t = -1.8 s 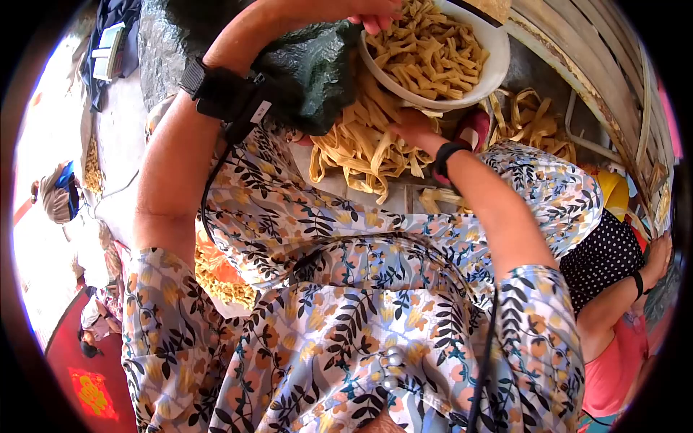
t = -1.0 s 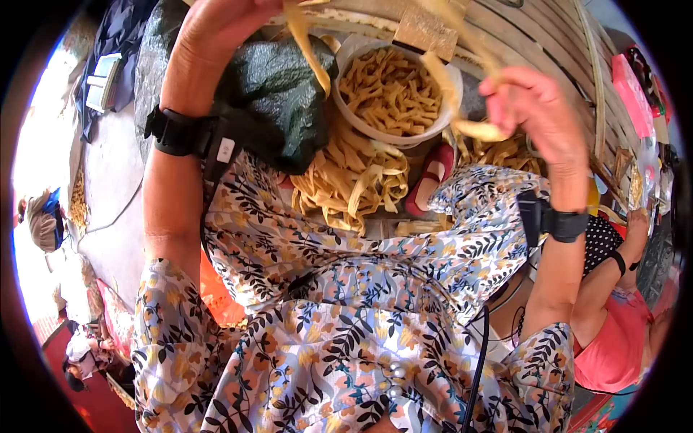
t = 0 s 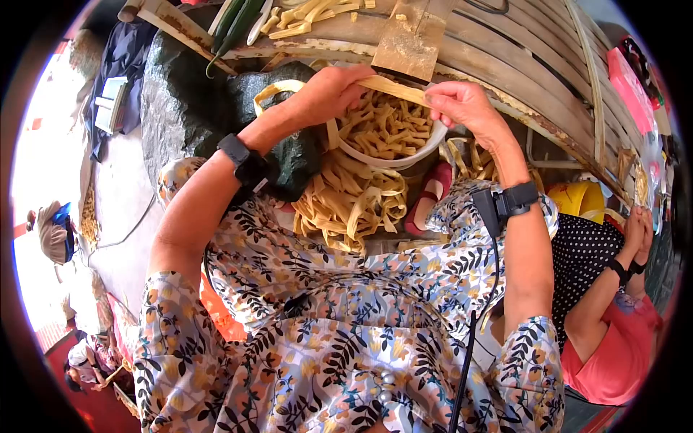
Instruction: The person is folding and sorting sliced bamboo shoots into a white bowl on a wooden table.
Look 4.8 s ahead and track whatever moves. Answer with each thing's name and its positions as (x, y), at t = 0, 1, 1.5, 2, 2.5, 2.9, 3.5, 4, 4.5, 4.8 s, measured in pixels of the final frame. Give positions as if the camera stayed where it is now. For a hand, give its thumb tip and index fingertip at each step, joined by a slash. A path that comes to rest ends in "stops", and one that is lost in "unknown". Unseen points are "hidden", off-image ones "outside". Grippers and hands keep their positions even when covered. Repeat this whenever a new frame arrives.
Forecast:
long pale yellow bamboo shoot strip: (384, 87) (409, 86) (400, 102) (410, 86) (405, 92) (418, 92) (415, 94) (396, 55) (414, 62) (427, 52)
left hand: (362, 87)/(376, 78) (423, 87)/(426, 108) (414, 105)/(421, 120) (402, 73)/(402, 77) (403, 76)/(406, 94) (401, 95)/(402, 115) (390, 95)/(388, 116) (401, 67)/(399, 75) (404, 70)/(410, 82) (397, 71)/(401, 86)
right hand: (429, 92)/(426, 103) (453, 111)/(415, 106) (399, 105)/(399, 94) (404, 90)/(406, 94) (424, 84)/(421, 80) (427, 82)/(421, 82) (430, 72)/(419, 81) (400, 44)/(398, 47) (439, 37)/(432, 36) (407, 58)/(406, 54)

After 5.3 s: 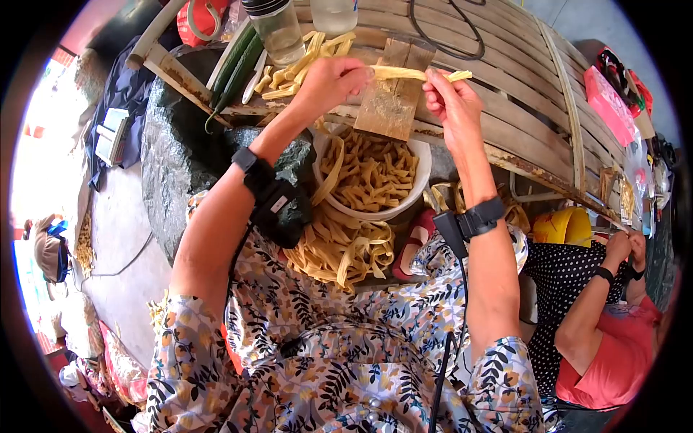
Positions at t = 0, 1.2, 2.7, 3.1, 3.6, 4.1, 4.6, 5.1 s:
long pale yellow bamboo shoot strip: (392, 73) (386, 94) (354, 205) (396, 136) (391, 132) (391, 64) (312, 154) (397, 156)
left hand: (370, 73)/(369, 84) (371, 96)/(375, 92) (387, 135)/(379, 133) (377, 139)/(382, 158) (374, 132)/(369, 151) (368, 65)/(369, 76) (352, 76)/(355, 79) (386, 160)/(387, 149)
right hand: (434, 73)/(431, 74) (436, 92)/(435, 88) (389, 140)/(392, 140) (420, 123)/(415, 119) (408, 128)/(401, 126) (432, 66)/(430, 68) (420, 91)/(420, 94) (402, 146)/(401, 153)

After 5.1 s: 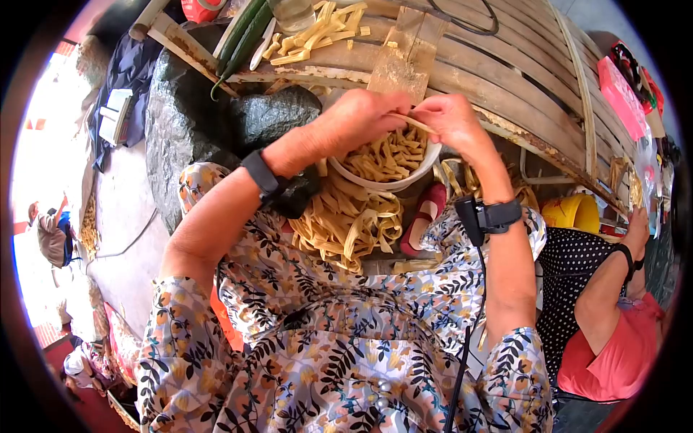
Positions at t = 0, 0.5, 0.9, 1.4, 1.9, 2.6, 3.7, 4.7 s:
long pale yellow bamboo shoot strip: (412, 121) (410, 106) (395, 113) (400, 104) (418, 97) (397, 103) (382, 37) (419, 120)
left hand: (401, 123)/(402, 112) (398, 97)/(404, 118) (400, 113)/(408, 117) (401, 107)/(394, 107) (401, 101)/(406, 119) (385, 111)/(384, 123) (370, 42)/(372, 48) (397, 118)/(400, 113)
right hand: (416, 111)/(415, 119) (399, 107)/(380, 103) (389, 119)/(391, 106) (398, 115)/(400, 114) (448, 85)/(441, 82) (419, 91)/(414, 92) (441, 51)/(437, 62) (418, 97)/(414, 101)

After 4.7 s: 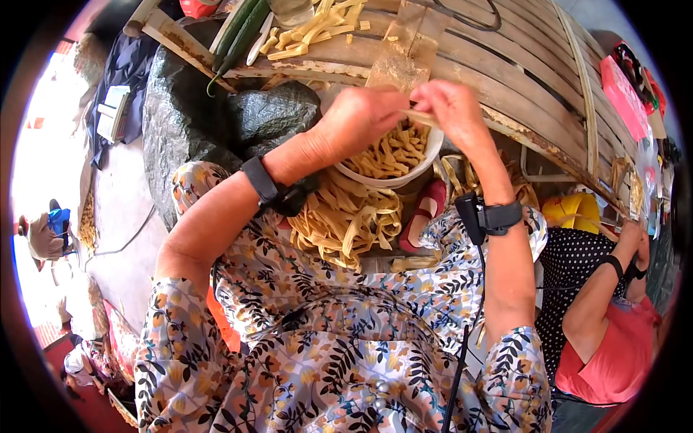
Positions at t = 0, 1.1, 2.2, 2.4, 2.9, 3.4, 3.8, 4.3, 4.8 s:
long pale yellow bamboo shoot strip: (420, 117) (415, 90) (350, 165) (342, 157) (340, 114) (345, 90) (335, 108) (406, 81) (405, 88)
left hand: (398, 114)/(401, 110) (397, 87)/(404, 94) (399, 99)/(403, 114) (396, 96)/(397, 112) (382, 55)/(383, 65) (390, 24)/(391, 31) (374, 31)/(376, 38) (393, 89)/(395, 83) (388, 95)/(395, 104)
right hand: (419, 92)/(415, 97) (400, 92)/(413, 82) (409, 95)/(407, 88) (412, 90)/(409, 87) (450, 49)/(441, 53) (450, 26)/(441, 27) (446, 42)/(441, 49) (418, 88)/(416, 76) (441, 80)/(435, 62)

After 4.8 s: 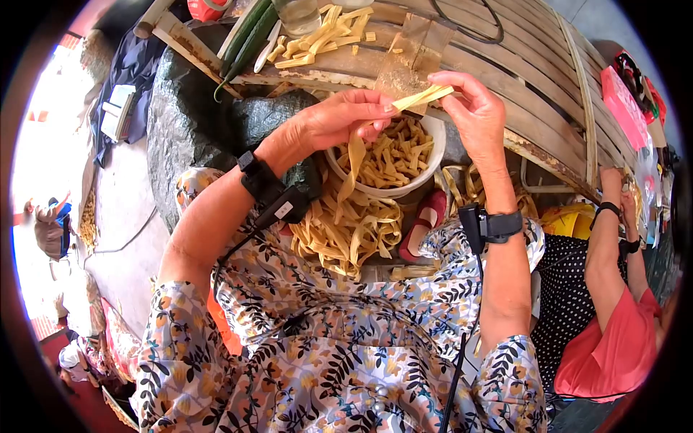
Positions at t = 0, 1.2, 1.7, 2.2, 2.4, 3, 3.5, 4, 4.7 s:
long pale yellow bamboo shoot strip: (409, 101) (414, 111) (415, 106) (407, 96) (428, 100) (346, 176) (342, 175) (349, 103) (338, 122)
left hand: (393, 108)/(400, 117) (423, 117)/(433, 142) (399, 89)/(404, 102) (401, 99)/(395, 99) (407, 101)/(412, 119) (390, 110)/(390, 130) (386, 106)/(382, 125) (398, 38)/(397, 48) (384, 50)/(396, 71)
right hand: (445, 93)/(439, 75) (410, 112)/(409, 78) (411, 108)/(414, 97) (411, 108)/(412, 98) (454, 88)/(450, 84) (414, 111)/(408, 103) (425, 99)/(424, 100) (448, 42)/(447, 45) (417, 111)/(422, 107)

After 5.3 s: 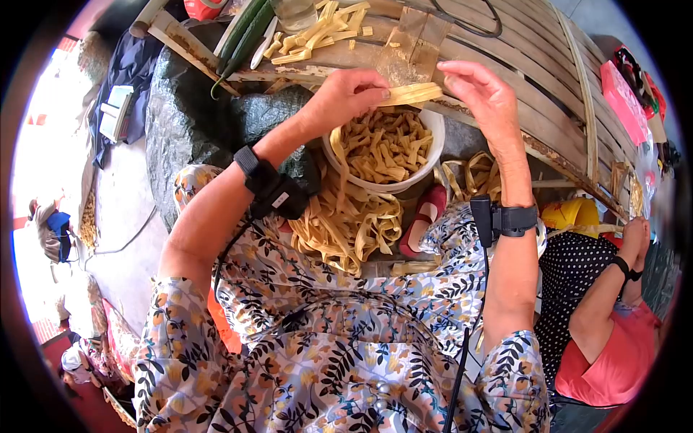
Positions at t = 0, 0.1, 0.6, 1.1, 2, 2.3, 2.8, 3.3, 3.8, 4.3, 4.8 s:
long pale yellow bamboo shoot strip: (406, 95) (413, 106) (406, 121) (409, 116) (427, 90) (346, 162) (342, 145) (352, 100) (343, 122) (348, 146) (411, 126)
left hand: (386, 95)/(386, 97) (396, 101)/(399, 96) (397, 100)/(396, 113) (412, 126)/(416, 142) (407, 93)/(412, 111) (396, 101)/(399, 119) (385, 93)/(385, 109) (392, 28)/(392, 38) (379, 40)/(380, 46) (389, 99)/(395, 103) (387, 121)/(393, 112)
right hand: (450, 81)/(444, 71) (441, 77)/(433, 74) (406, 132)/(378, 143) (388, 124)/(385, 97) (455, 74)/(450, 72) (410, 98)/(403, 90) (431, 76)/(426, 80) (448, 31)/(438, 30) (437, 45)/(432, 52) (419, 92)/(415, 80) (407, 99)/(398, 111)

